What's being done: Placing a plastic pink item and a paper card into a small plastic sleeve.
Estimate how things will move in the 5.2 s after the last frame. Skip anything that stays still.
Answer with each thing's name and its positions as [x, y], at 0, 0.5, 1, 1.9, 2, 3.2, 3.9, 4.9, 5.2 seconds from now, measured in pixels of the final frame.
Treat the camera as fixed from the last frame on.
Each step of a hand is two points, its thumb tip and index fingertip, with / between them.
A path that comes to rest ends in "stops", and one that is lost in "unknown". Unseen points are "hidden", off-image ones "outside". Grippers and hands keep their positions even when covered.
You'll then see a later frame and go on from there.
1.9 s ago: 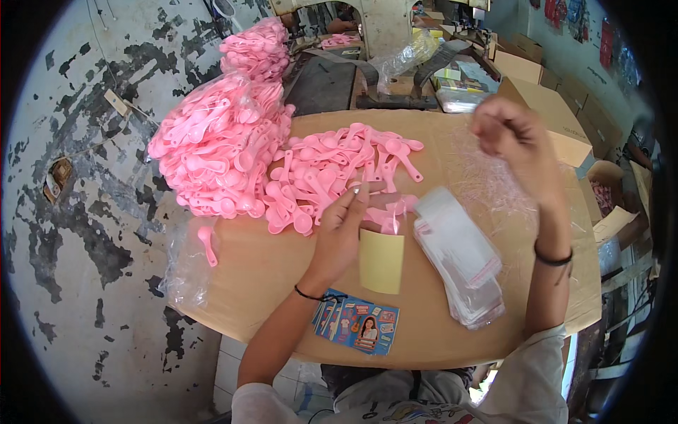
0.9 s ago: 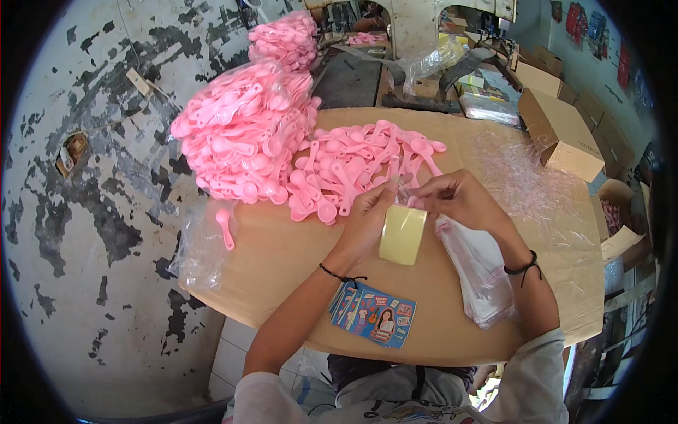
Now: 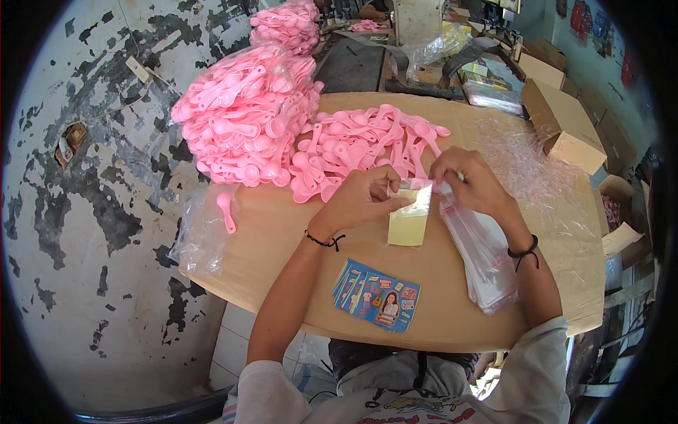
clear packet with yellow-backed card and pink scoop: [410, 213] [573, 314] hidden hidden hidden hidden hidden hidden hidden
clear plastic sleeve: hidden hidden hidden [488, 208] [460, 230] [308, 258] [338, 257] [338, 273] [342, 267]
blue picture card with yellow back: [393, 304] [393, 304] [393, 304] [393, 304] [393, 304] [402, 255] [412, 268] [304, 287] [310, 282]
left hand: [396, 199]/[399, 191] [410, 199]/[416, 188] [464, 289]/[484, 259] [489, 276]/[481, 240] [477, 271]/[471, 237] [342, 256]/[338, 242] [373, 255]/[368, 236] [335, 282]/[321, 248] [342, 273]/[321, 240]
right hand: [439, 182]/[430, 176] [589, 299]/[592, 283] [557, 262]/[556, 249] [514, 226]/[503, 224] [498, 237]/[487, 236] [414, 254]/[410, 246] [426, 261]/[421, 255] [405, 207]/[410, 200] [402, 194]/[413, 188]

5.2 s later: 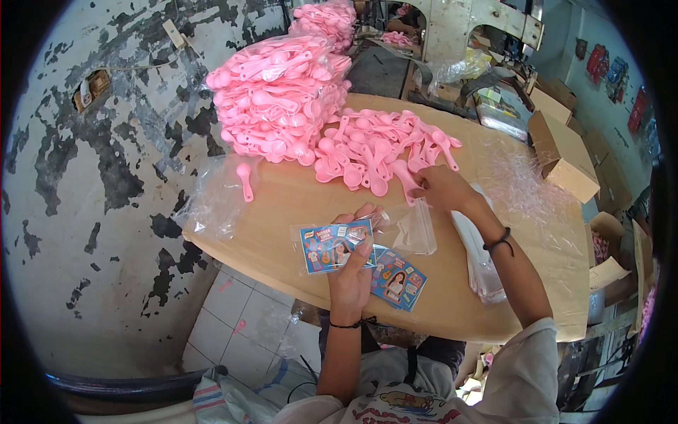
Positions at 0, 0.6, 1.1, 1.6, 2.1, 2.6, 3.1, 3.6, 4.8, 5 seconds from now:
clear plastic sleeve: [366, 238] [387, 233] [429, 177] [446, 197] [433, 186] [422, 205] [432, 190] [412, 200] [415, 194] [416, 194]
blue picture card with yellow back: [337, 246] [358, 239] [426, 175] [449, 209] [438, 195] [421, 212] [434, 200] [411, 210] [417, 195] [418, 196]
pink plastic scoop: hidden [433, 220] [443, 176] [459, 185] [444, 192] [424, 214] [444, 195] [426, 192] [425, 175] [426, 174]
left hand: [366, 243]/[349, 211] [384, 237]/[362, 206] [364, 222]/[356, 190] [439, 176]/[446, 173] [419, 158]/[431, 160] [420, 187]/[428, 185] [419, 165]/[429, 157] [420, 169]/[424, 169] [407, 168]/[418, 164] [402, 172]/[414, 169]
right hand: [417, 191]/[426, 187] [445, 218]/[434, 220] [465, 177]/[462, 172] [467, 139]/[461, 136] [442, 164]/[442, 150] [437, 182]/[436, 173] [482, 140]/[480, 140] [528, 139]/[529, 124] [447, 177]/[436, 167] [447, 176]/[433, 161]

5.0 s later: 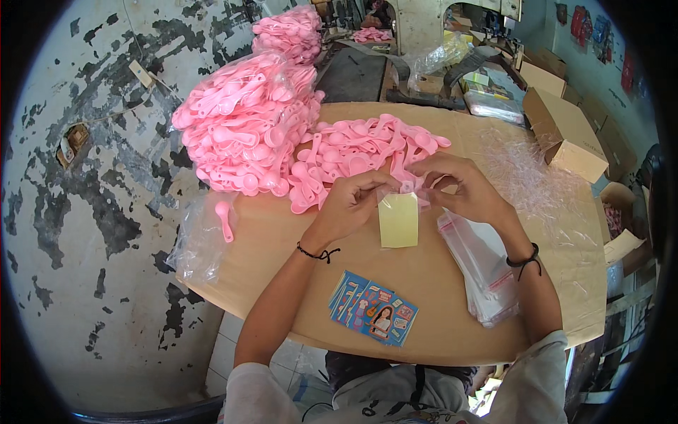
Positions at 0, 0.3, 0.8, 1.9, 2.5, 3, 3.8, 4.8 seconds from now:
clear plastic sleeve: [399, 215] [401, 217] [417, 205] hidden hidden hidden hidden hidden
blue picture card with yellow back: [398, 220] [401, 224] [418, 211] hidden hidden hidden hidden hidden
pink plastic scoop: [408, 191] [407, 193] [425, 182] hidden hidden hidden hidden hidden
clear plastic sleeve: hidden hidden hidden [483, 251] [527, 194] [367, 151] [346, 126] [344, 149]
blue picture card with yellow back: [388, 318] [388, 318] [388, 318] [388, 318] [388, 318] [388, 318] [431, 122] [400, 147]
left hand: [382, 191]/[395, 186] [378, 197]/[388, 193] [398, 199]/[394, 177] [460, 279]/[474, 256] [462, 280]/[474, 259] [376, 148]/[390, 142] [391, 158]/[392, 153] [352, 137]/[362, 132]
right hand: [432, 189]/[413, 176] [435, 196]/[415, 189] [448, 184]/[442, 167] [495, 249]/[500, 245] [539, 196]/[532, 197] [394, 272]/[405, 247] [454, 135]/[449, 138] [422, 155]/[414, 150]

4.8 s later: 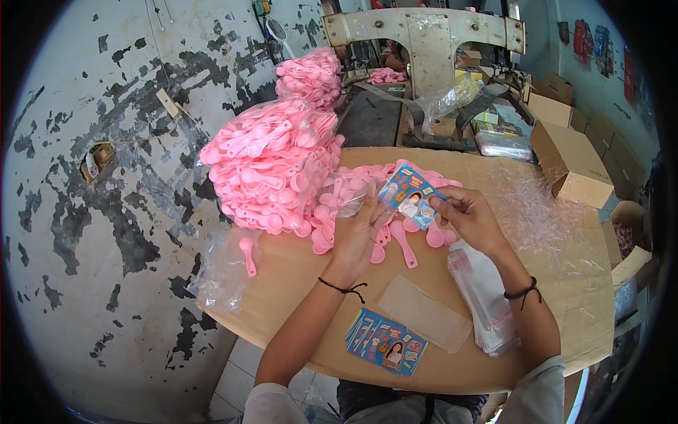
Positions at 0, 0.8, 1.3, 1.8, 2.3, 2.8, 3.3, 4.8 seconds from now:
clear plastic sleeve: [362, 197] [392, 207] [398, 219] [368, 199] [359, 196] [372, 203] [385, 212] [424, 266]
blue picture card with yellow back: [413, 195] [403, 207] [387, 217] [344, 199] [336, 199] [349, 209] [359, 216] [419, 284]
pink plastic scoop: [404, 242] [404, 242] [404, 242] [407, 242] [449, 182] [421, 187] [399, 205] [430, 259]
left hand: [370, 187]/[379, 181] [387, 195]/[400, 190] [380, 199]/[398, 183] [377, 199]/[367, 167] [361, 192]/[356, 166] [375, 198]/[373, 173] [390, 209]/[391, 180] [415, 222]/[429, 217]
right hand: [433, 202]/[426, 197] [425, 208]/[420, 205] [414, 222]/[411, 221] [416, 266]/[408, 253] [481, 163]/[463, 173] [462, 174]/[436, 175] [439, 198]/[425, 199] [439, 219]/[436, 207]

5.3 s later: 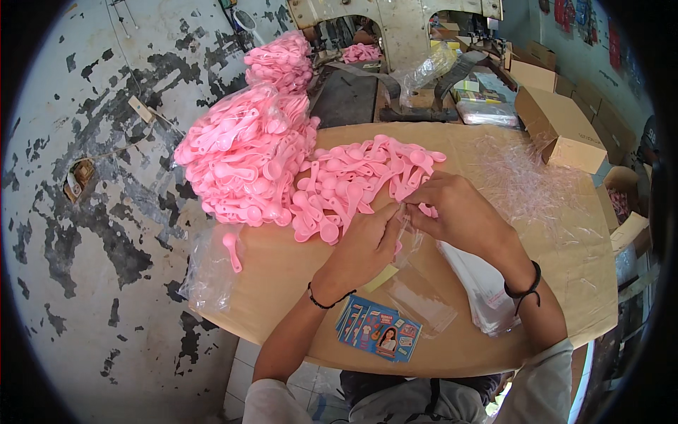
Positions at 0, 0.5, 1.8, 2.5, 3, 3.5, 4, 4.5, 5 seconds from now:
clear plastic sleeve: [394, 252] [411, 235] [394, 228] [400, 233] [397, 236] [398, 235] [573, 268] hidden hidden
blue picture card with yellow back: [380, 278] hidden [392, 243] [401, 246] [395, 245] [397, 245] [571, 282] hidden hidden
pink plastic scoop: [397, 247] hidden [394, 215] [401, 209] [404, 208] [407, 213] [587, 238] hidden hidden
clear plastic sleeve: [420, 298] [420, 298] [420, 298] [420, 298] [420, 298] [420, 298] [420, 298] [420, 297] [376, 285]
left hand: [398, 215]/[404, 214] [406, 217]/[410, 213] [376, 183]/[391, 182] [382, 185]/[400, 185] [387, 200]/[395, 195] [392, 215]/[387, 210] [399, 271]/[407, 236] [394, 278]/[394, 263] [347, 287]/[346, 254]
right hand: [416, 217]/[415, 207] [419, 207]/[423, 204] [519, 155]/[510, 145] [412, 204]/[405, 192] [439, 210]/[418, 207] [445, 199]/[429, 200] [603, 251]/[607, 238] [605, 362]/[610, 355] [407, 295]/[403, 288]

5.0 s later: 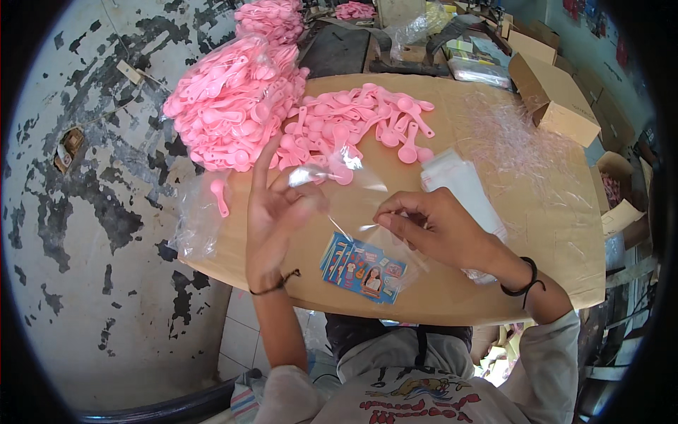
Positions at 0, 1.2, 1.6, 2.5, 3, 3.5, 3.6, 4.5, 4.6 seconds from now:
clear plastic sleeve: [355, 207] [271, 219] [299, 208] [342, 126] [363, 117] [357, 120] [362, 120] [364, 120] [373, 131]
blue picture card with yellow back: [377, 276] [387, 210] [380, 228] [319, 130] [343, 123] [343, 129] [345, 130] [349, 130] [357, 140]
pink plastic scoop: [416, 116] [416, 116] [416, 116] [420, 114] [441, 110] [431, 101] [449, 86] [431, 122] [412, 133]
left hand: [327, 217]/[327, 184] [313, 212]/[321, 203] [350, 211]/[355, 199] [351, 131]/[350, 113] [369, 119]/[369, 101] [372, 128]/[368, 106] [373, 131]/[368, 110] [373, 133]/[365, 114] [378, 142]/[373, 127]
right hand: [389, 230]/[385, 223] [395, 215]/[392, 212] [395, 232]/[391, 226] [425, 119]/[423, 119] [450, 113]/[448, 114] [446, 117]/[439, 117] [457, 104]/[448, 103] [447, 116]/[446, 124] [431, 126]/[430, 131]

